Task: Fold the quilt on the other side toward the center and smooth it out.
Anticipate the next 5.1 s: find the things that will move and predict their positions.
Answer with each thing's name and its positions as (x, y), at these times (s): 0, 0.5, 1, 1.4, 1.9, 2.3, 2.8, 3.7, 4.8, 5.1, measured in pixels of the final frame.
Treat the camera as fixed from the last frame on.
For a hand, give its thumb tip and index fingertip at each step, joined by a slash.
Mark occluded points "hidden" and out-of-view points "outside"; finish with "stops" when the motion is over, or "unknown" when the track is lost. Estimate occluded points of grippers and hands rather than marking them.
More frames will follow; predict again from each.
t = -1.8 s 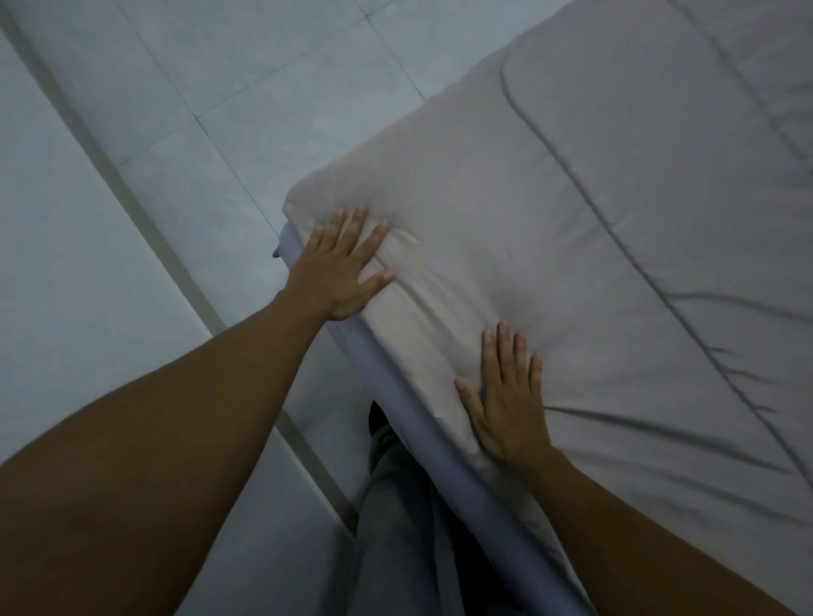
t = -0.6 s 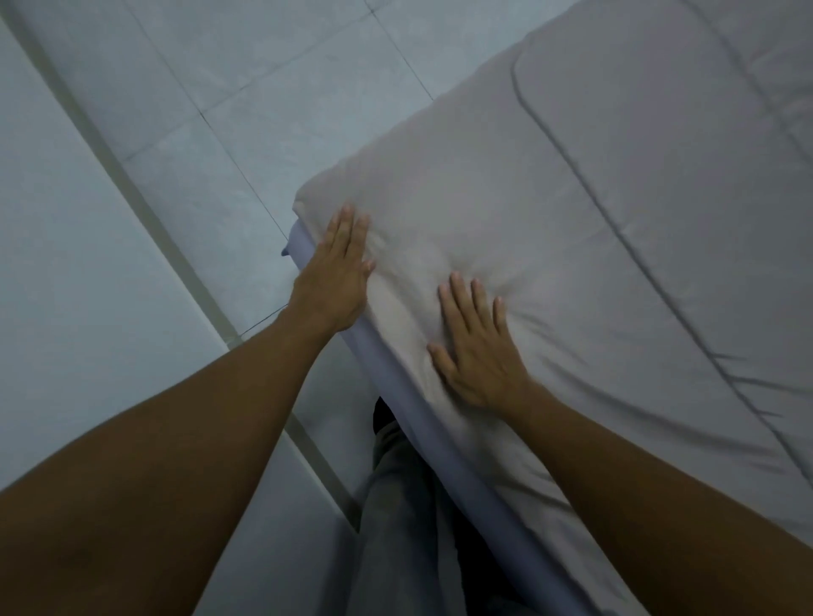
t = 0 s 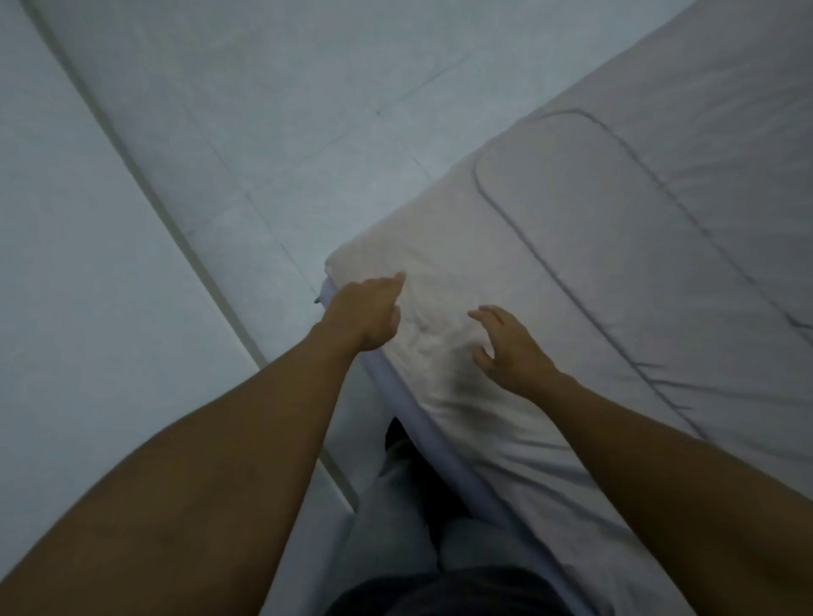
gray quilt: (635, 305) (635, 305) (635, 305) (635, 305) (635, 305) (635, 305) (635, 305) (635, 305) outside outside
left hand: (398, 301)/(401, 266) (416, 133)/(431, 102) outside outside outside outside outside outside outside outside
right hand: (478, 350)/(475, 315) (472, 196)/(476, 166) (445, 27)/(460, 8) outside outside outside outside outside outside outside

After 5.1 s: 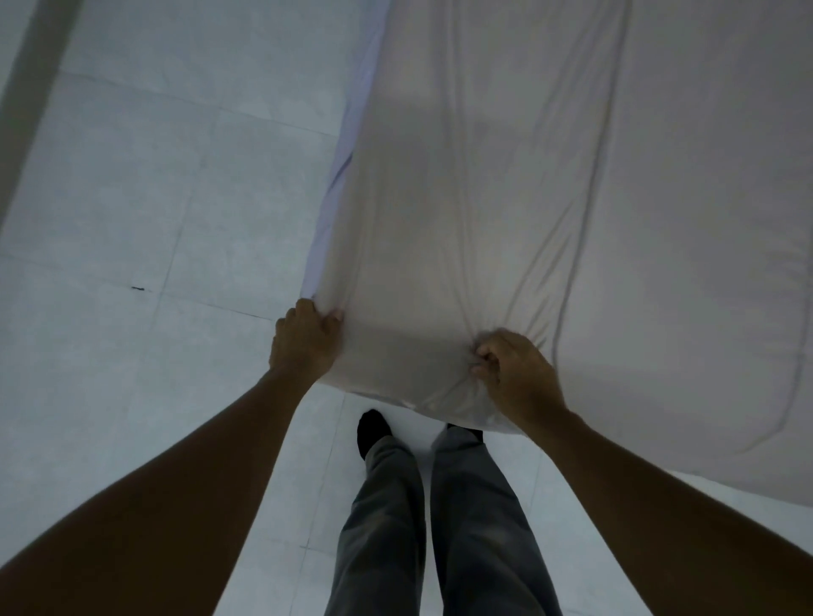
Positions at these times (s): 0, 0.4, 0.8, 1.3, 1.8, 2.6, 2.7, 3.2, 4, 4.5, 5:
gray quilt: (591, 216) (581, 218) (584, 228) (699, 114) stops
left hand: (338, 310)/(313, 318) (364, 306)/(366, 254) (377, 322)/(377, 277) (363, 356)/(363, 309) (159, 79)/(201, 67) outside outside outside outside outside outside
right hand: (474, 367)/(482, 360) (450, 335)/(465, 337) (478, 373)/(500, 328) (486, 408)/(493, 346) (344, 185)/(345, 153) outside outside outside outside outside outside

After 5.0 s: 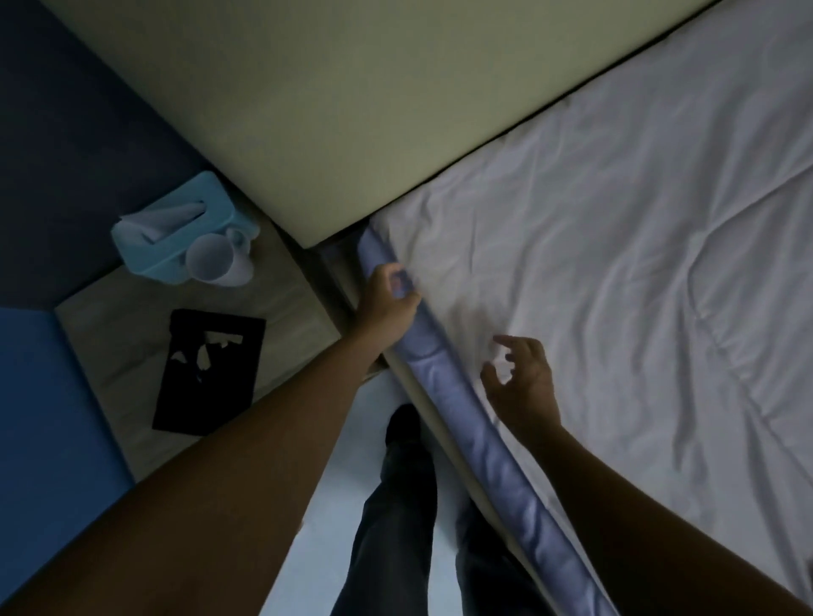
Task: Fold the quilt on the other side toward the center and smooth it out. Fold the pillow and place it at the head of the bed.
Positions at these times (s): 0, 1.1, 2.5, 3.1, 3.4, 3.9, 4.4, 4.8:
gray quilt: (635, 292) (579, 277) (621, 330) outside stops
left hand: (419, 292)/(405, 274) (450, 256)/(455, 226) (456, 290)/(468, 262) (711, 479)/(713, 438) outside outside outside outside
right hand: (487, 367)/(498, 341) (506, 349)/(531, 313) (502, 448)/(508, 404) outside/(734, 567) outside outside outside outside

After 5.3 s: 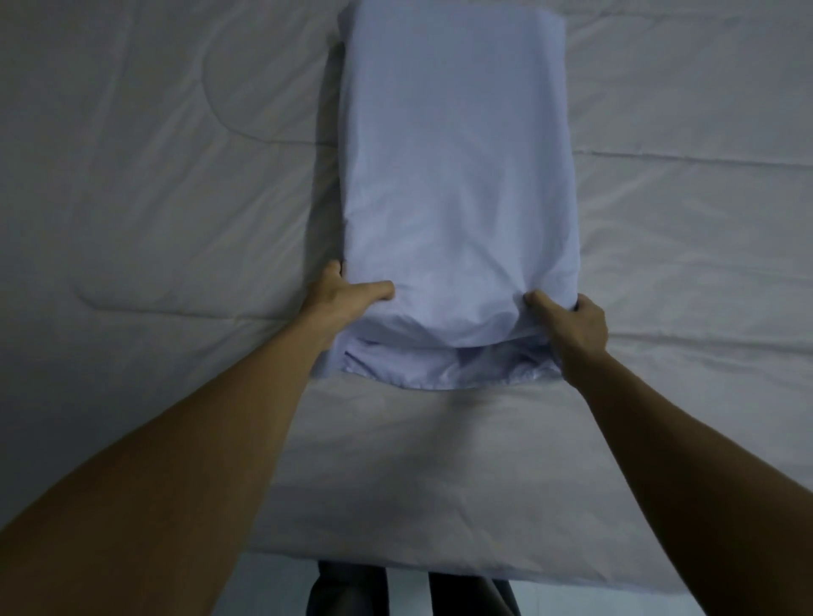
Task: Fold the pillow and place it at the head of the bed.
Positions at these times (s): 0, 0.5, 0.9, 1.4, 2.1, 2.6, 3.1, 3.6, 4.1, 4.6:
lavender pillow: (457, 188) (450, 304) (439, 311) (440, 299) (436, 309) (442, 299) (439, 317) (435, 323) (430, 367) (254, 474)
left hand: (395, 286)/(353, 269) (386, 426)/(326, 372) (379, 434)/(355, 373) (380, 341)/(358, 291) (389, 221)/(381, 179) (410, 169)/(402, 130) (361, 207)/(339, 172) (337, 285)/(301, 299) (343, 349)/(336, 355) outside/(9, 465)
right hand: (531, 291)/(553, 299) (567, 434)/(563, 459) (490, 451)/(523, 405) (503, 333)/(541, 306) (453, 228)/(468, 189) (461, 166)/(467, 132) (535, 209)/(559, 190) (531, 311)/(537, 334) (510, 356)/(527, 367) (302, 479)/(376, 456)

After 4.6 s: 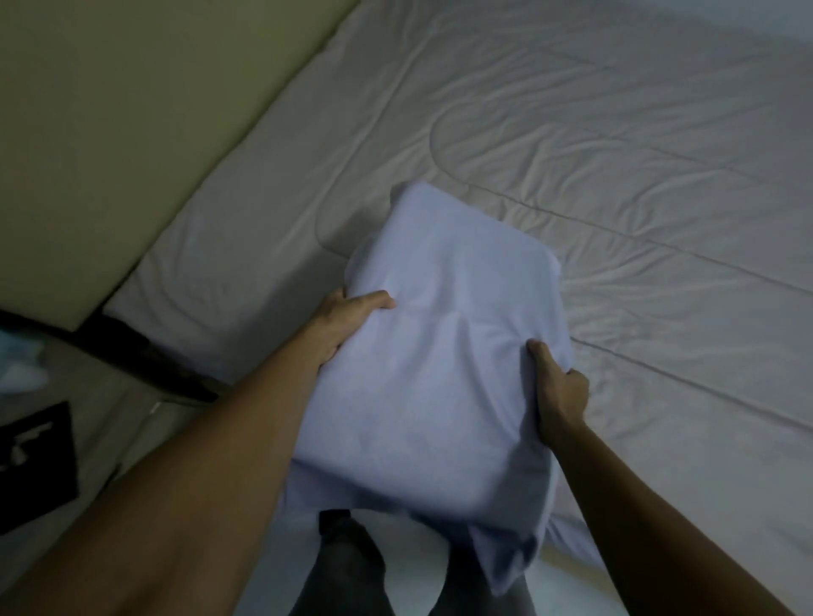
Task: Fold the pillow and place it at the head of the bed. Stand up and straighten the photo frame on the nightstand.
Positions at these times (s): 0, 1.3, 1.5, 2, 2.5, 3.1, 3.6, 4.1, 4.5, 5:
lavender pillow: (438, 368) (274, 206) (265, 188) (280, 214) (282, 212) (265, 189) stops
left hand: (395, 298)/(366, 293) (49, 80)/(6, 49) (64, 63)/(31, 33) (131, 142)/(113, 104) (134, 141)/(119, 109) (12, 268)/(0, 251) outside outside outside (76, 474)/(56, 489)
right hand: (537, 338)/(551, 361) (211, 211)/(212, 213) (203, 198)/(210, 198) (211, 222)/(232, 225) (194, 228)/(220, 228) (111, 249)/(114, 238) outside outside (23, 448)/outside (81, 423)/(51, 423)

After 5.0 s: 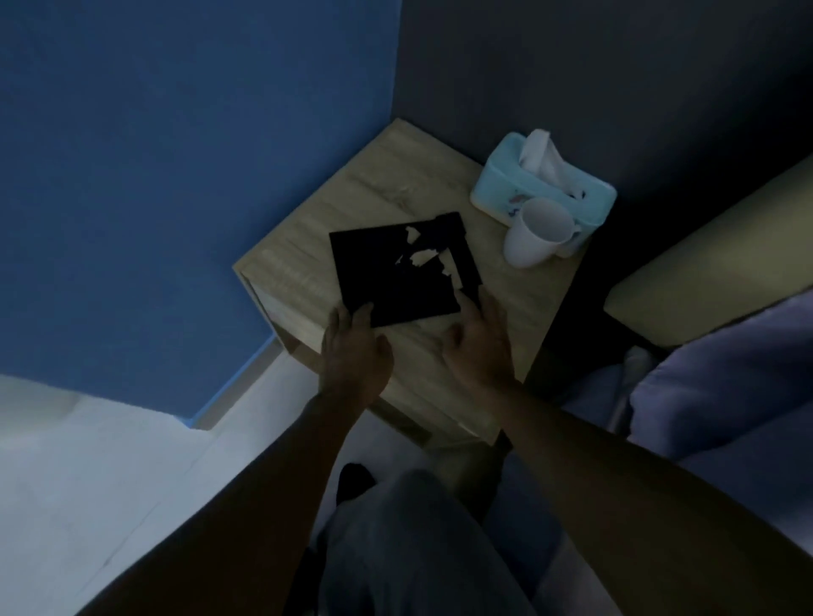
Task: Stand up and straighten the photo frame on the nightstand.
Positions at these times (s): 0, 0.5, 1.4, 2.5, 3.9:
black-backed photo frame: (405, 269) (408, 260) (394, 244) (423, 204) (429, 191)
left hand: (383, 336)/(369, 305) (366, 282)/(358, 280) (334, 218)/(329, 203) (403, 197)/(392, 193) (368, 187)/(360, 161)
right hand: (456, 326)/(461, 289) (443, 378)/(443, 330) (477, 305)/(458, 266) (412, 305)/(430, 262) (471, 242)/(461, 214)

